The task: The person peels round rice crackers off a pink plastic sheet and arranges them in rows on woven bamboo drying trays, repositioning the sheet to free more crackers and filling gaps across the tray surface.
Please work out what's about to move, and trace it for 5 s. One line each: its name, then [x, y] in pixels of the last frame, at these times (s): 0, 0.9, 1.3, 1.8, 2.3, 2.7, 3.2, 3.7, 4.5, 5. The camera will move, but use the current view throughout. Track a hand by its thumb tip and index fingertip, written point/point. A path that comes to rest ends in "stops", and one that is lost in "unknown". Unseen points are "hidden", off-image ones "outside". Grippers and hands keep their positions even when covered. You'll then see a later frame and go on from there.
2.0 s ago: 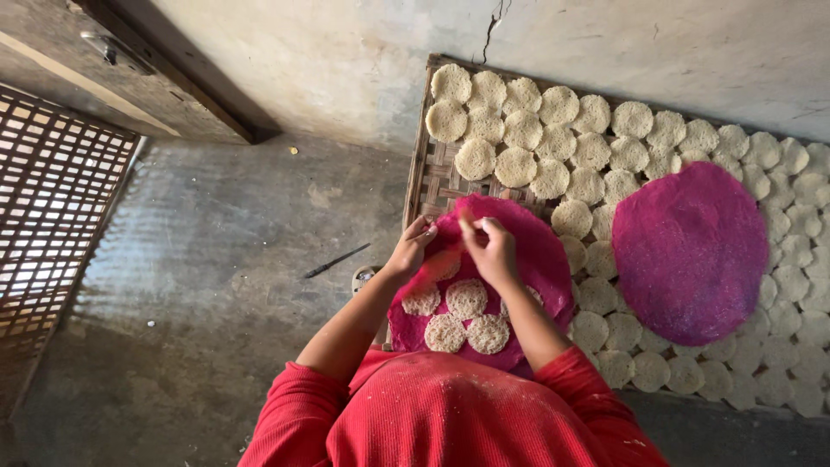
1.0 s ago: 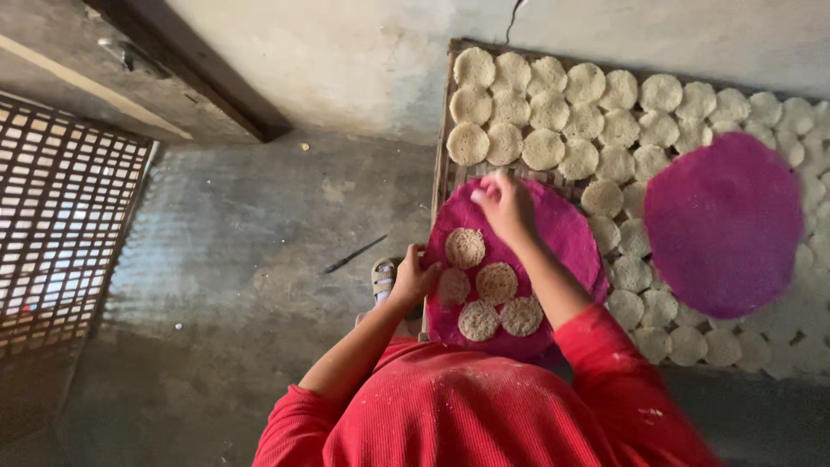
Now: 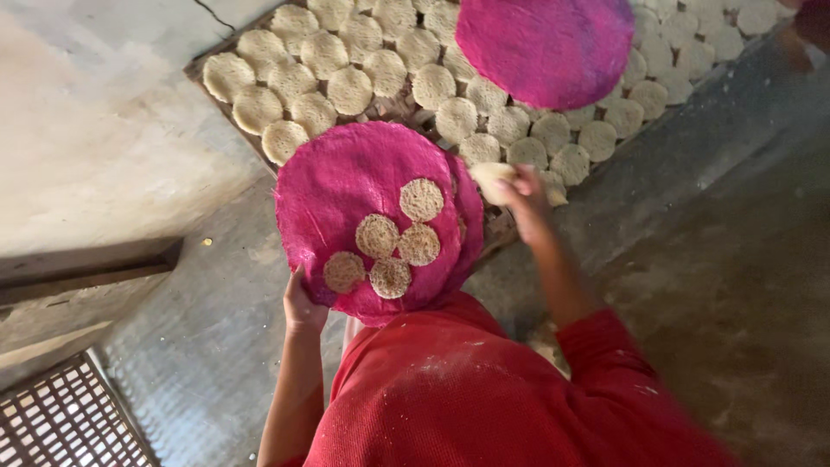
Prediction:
round pink plastic sheet: [370, 218] [364, 227] [409, 144] [521, 51] stops
round rice cracker: [493, 182] [512, 207] stops
round rice cracker: [390, 278] [390, 278] [390, 278] [390, 278] [390, 278] [390, 278] [390, 278] [390, 278] [390, 278] [525, 87]
round rice cracker: [419, 244] [419, 244] [419, 244] [419, 244] [419, 244] [419, 244] [419, 244] [419, 244] [419, 244] [555, 60]
left hand: [303, 267]/[313, 252] [313, 288]/[316, 281] [347, 213]/[344, 200] [485, 163]/[483, 153] [516, 207]/[510, 188] [541, 188]/[533, 176] [521, 193]/[516, 175] [535, 211]/[536, 194] [532, 216]/[539, 199] [488, 104]/[480, 84]
right hand: [500, 181]/[504, 170] [420, 163]/[419, 148] [496, 93]/[489, 89] [580, 120]/[580, 117] [540, 180]/[546, 173] [570, 167]/[564, 156] [545, 179]/[548, 164] [543, 185]/[545, 164] [567, 179]/[565, 165] [517, 95]/[527, 73]

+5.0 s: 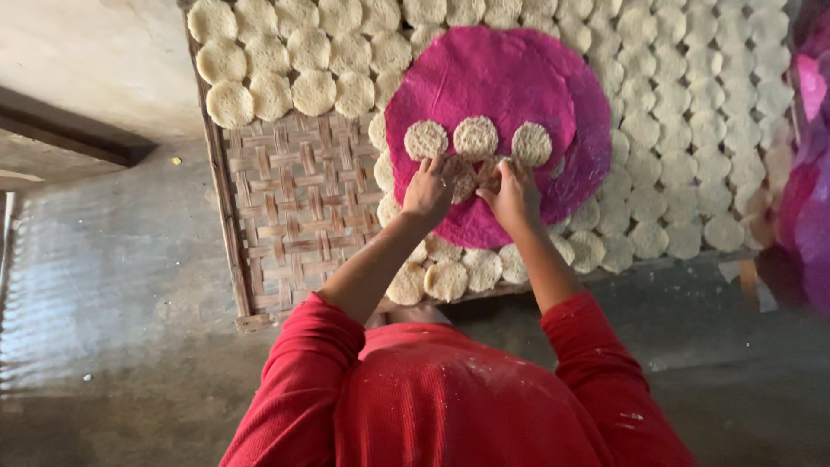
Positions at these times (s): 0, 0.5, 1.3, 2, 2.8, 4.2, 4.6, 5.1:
round rice cracker: [458, 180] [472, 192] [310, 223] [290, 215] [358, 167] stops
round rice cracker: [497, 173] [499, 171] [611, 92] [357, 129] stops
round rice cracker: [530, 144] [530, 144] [530, 144] [530, 144] [530, 144] [548, 166] [527, 159] [390, 205]
round rice cracker: [475, 137] [475, 137] [475, 137] hidden hidden [501, 166] [504, 191] [285, 269]
left hand: [450, 181]/[453, 160] [467, 197]/[467, 193] [315, 214]/[319, 199] [299, 206]/[298, 193] [321, 220]/[320, 196] [485, 156]/[488, 139] [489, 186]/[486, 181] [316, 253]/[314, 241]
right hand: [480, 188]/[498, 174] [500, 185]/[504, 177] [637, 96]/[651, 85] [369, 130]/[374, 102] [377, 167]/[380, 143] [559, 158]/[557, 150] [540, 144]/[537, 142] [411, 194]/[411, 178]

